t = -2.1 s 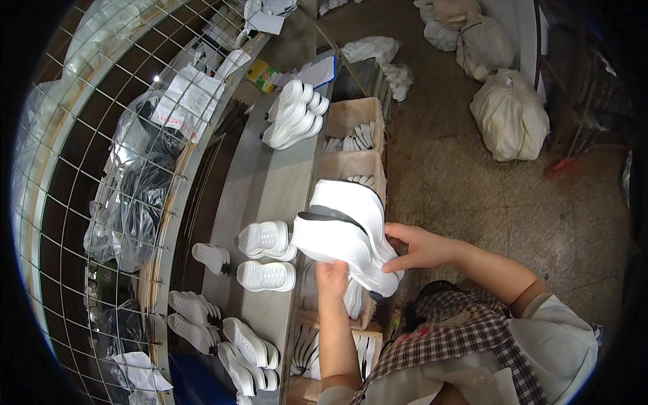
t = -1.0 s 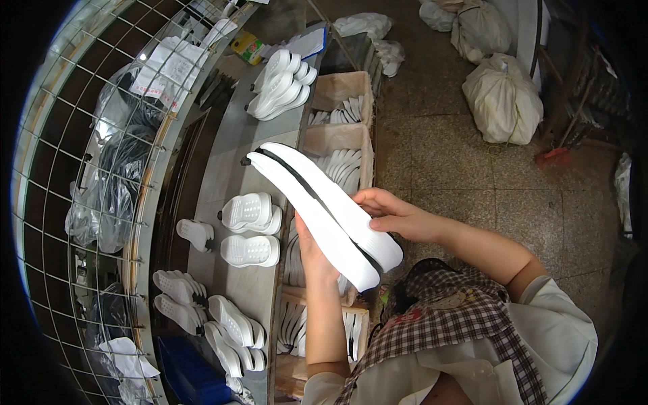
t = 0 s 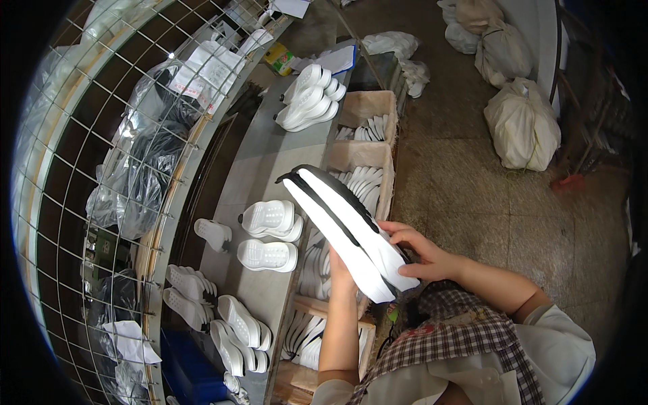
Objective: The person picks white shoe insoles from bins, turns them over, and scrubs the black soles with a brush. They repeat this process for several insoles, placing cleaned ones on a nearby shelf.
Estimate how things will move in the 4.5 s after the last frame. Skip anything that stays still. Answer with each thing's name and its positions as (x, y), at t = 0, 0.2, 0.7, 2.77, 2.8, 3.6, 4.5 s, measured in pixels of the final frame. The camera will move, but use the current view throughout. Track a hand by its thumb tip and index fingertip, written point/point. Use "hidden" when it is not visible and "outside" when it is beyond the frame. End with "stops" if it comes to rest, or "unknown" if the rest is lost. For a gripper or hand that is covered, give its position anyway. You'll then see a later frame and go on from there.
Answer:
white shoe sole with black tread: (337, 241) (338, 243) (326, 251) (329, 242) (328, 242) (306, 274) (255, 212)
white shoe sole with black tread: (356, 224) (356, 225) (382, 206) (334, 220) (333, 220) (306, 249) (272, 213)
left hand: (355, 235)/(347, 220) (351, 236)/(345, 224) (332, 240)/(343, 241) (347, 252)/(314, 238) (347, 252)/(313, 238) (333, 258)/(323, 246) (244, 215)/(254, 217)
right hand: (400, 272)/(389, 242) (400, 275)/(392, 247) (421, 237)/(400, 207) (373, 284)/(376, 223) (372, 284)/(376, 223) (357, 292)/(352, 238) (400, 262)/(396, 255)

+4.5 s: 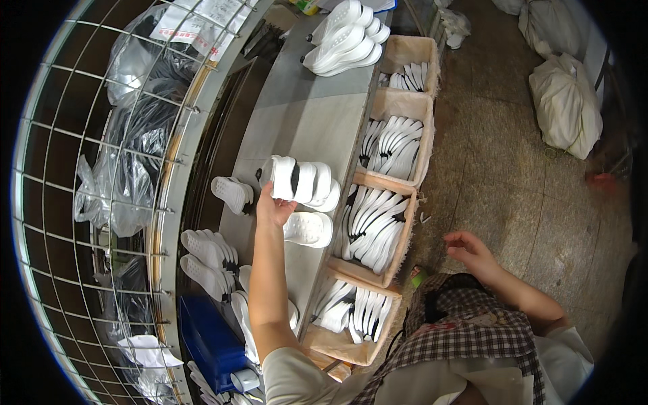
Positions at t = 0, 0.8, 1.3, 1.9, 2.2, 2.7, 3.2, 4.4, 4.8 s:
white shoe sole with black tread: (229, 192) (229, 192) (249, 276) (395, 254) (411, 241) (404, 242) (387, 252) (381, 278) (396, 255)
white shoe sole with black tread: (246, 192) (246, 192) (270, 258) (433, 248) (434, 243) (429, 226) (415, 227) (407, 237) (424, 233)
left hand: (267, 177)/(279, 179) (238, 209)/(242, 206) (301, 332)/(302, 305) (386, 248)/(391, 233) (414, 242)/(429, 231) (405, 241)/(405, 223) (405, 255)/(416, 229) (390, 243)/(393, 217) (417, 241)/(431, 229)
right hand: (450, 251)/(446, 240) (426, 263)/(427, 259) (382, 287)/(371, 250) (444, 236)/(404, 241) (459, 212)/(429, 236) (456, 250)/(433, 221) (452, 295)/(440, 233) (444, 310)/(436, 255) (460, 248)/(437, 237)

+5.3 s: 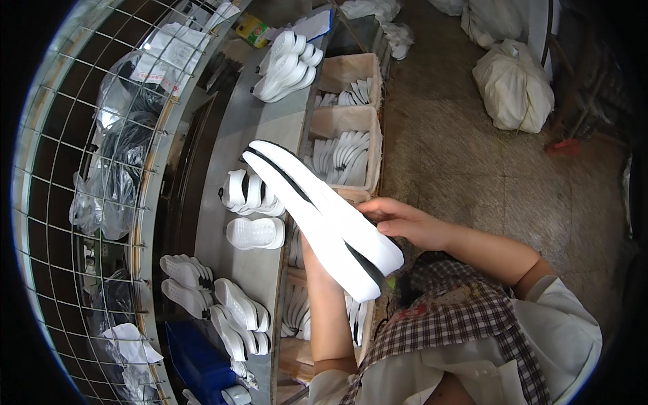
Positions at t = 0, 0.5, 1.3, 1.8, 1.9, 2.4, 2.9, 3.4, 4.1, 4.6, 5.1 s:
white shoe sole with black tread: (314, 231) (313, 233) (298, 254) (305, 250) (306, 250) (296, 238) (287, 249) (281, 269) (273, 375) outside outside
white shoe sole with black tread: (332, 204) (325, 207) (303, 228) (309, 222) (312, 219) (370, 146) (344, 174) (307, 207) (242, 236) (242, 245) (242, 245)
left hand: (325, 211)/(335, 202) (318, 211)/(326, 196) (315, 224)/(327, 206) (329, 215)/(347, 203) (328, 214)/(347, 201) (284, 228)/(294, 203) (283, 242)/(294, 218) (273, 266)/(280, 241) (275, 374)/(272, 350) outside/(249, 403) outside
right hand: (377, 230)/(353, 211) (381, 261)/(363, 221) (374, 281)/(347, 239) (373, 287)/(353, 240) (374, 279)/(356, 233) (447, 170)/(411, 159) (416, 200)/(389, 185) (384, 211)/(360, 208) (259, 198)/(267, 216) (287, 245)/(295, 254) outside

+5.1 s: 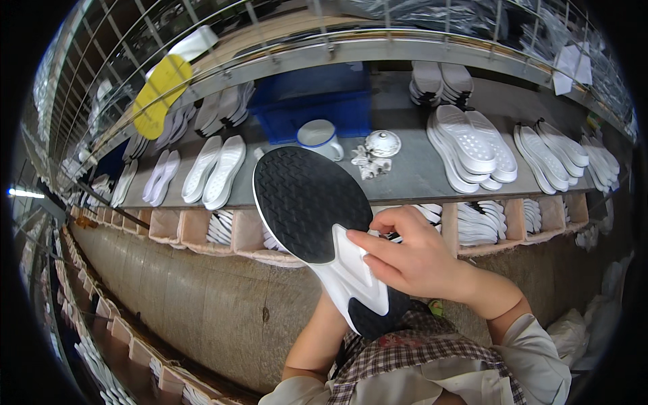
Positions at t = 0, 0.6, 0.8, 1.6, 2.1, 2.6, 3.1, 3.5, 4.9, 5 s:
white shoe sole with black tread: (334, 246) (299, 266) (303, 268) (346, 244) (368, 245) (297, 265) (310, 183) (457, 236) stops
red pen: hidden hidden hidden (482, 238) (435, 268) (428, 262) hidden hidden hidden hidden
left hand: (345, 233)/(374, 223) (299, 252)/(328, 237) (299, 254)/(331, 235) (344, 260)/(326, 238) (366, 276)/(351, 246) (284, 267)/(279, 255) (284, 191)/(287, 195) (287, 210)/(279, 206) (457, 94)/(450, 85) (462, 92)/(461, 94)
right hand: (375, 259)/(355, 236) (401, 319)/(402, 321) (395, 317)/(396, 317) (462, 233)/(457, 246) (401, 263)/(402, 260) (432, 269)/(434, 269) (393, 325)/(384, 320) (404, 321)/(400, 313) (469, 324)/(469, 321) (470, 324)/(470, 321)

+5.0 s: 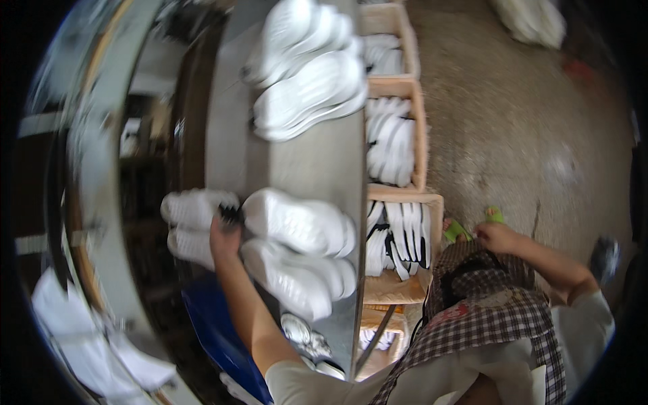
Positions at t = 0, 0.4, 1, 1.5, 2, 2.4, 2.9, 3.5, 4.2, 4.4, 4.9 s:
stack of four white and black shoe soles: (200, 210) (192, 226) (174, 233) (305, 270) (427, 257) (445, 242) (444, 238) (446, 241) (442, 238) stops
left hand: (220, 217)/(222, 210) (194, 222)/(202, 216) (174, 256)/(189, 246) (316, 339)/(335, 317) (396, 260)/(383, 221) (422, 216)/(421, 206) (419, 219)/(398, 208) (419, 220)/(411, 207) (423, 226)/(412, 200) (422, 210)/(413, 183) (406, 192)/(405, 165)
right hand: (479, 240)/(477, 235) (477, 254)/(474, 249) (477, 246)/(473, 241) (392, 251)/(378, 230) (474, 246)/(440, 235) (483, 225)/(446, 239) (480, 223)/(446, 238) (482, 220)/(445, 238) (497, 234)/(483, 193) (504, 241)/(493, 191) (515, 271)/(510, 209)

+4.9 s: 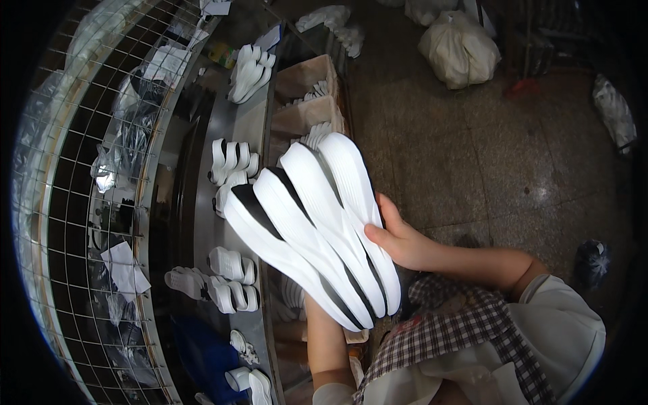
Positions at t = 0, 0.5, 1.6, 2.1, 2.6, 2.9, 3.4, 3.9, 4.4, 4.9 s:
stack of four white and black shoe soles: (319, 228) (321, 225) (352, 246) (345, 241) (344, 242) (342, 246) (345, 252) (337, 259) (309, 273) (317, 260)
left hand: (297, 206)/(306, 196) (289, 205)/(299, 193) (326, 255)/(339, 234) (309, 260)/(324, 238) (310, 260)/(331, 237) (309, 265)/(330, 240) (324, 269)/(335, 244) (325, 265)/(333, 240) (341, 294)/(351, 258) (331, 268)/(339, 236)
right hand: (364, 226)/(365, 195) (369, 253)/(368, 202) (375, 218)/(349, 176) (392, 210)/(362, 200) (394, 225)/(373, 208) (398, 239)/(377, 214) (410, 254)/(389, 226) (400, 261)/(376, 243) (355, 249)/(321, 247) (357, 279)/(331, 241)

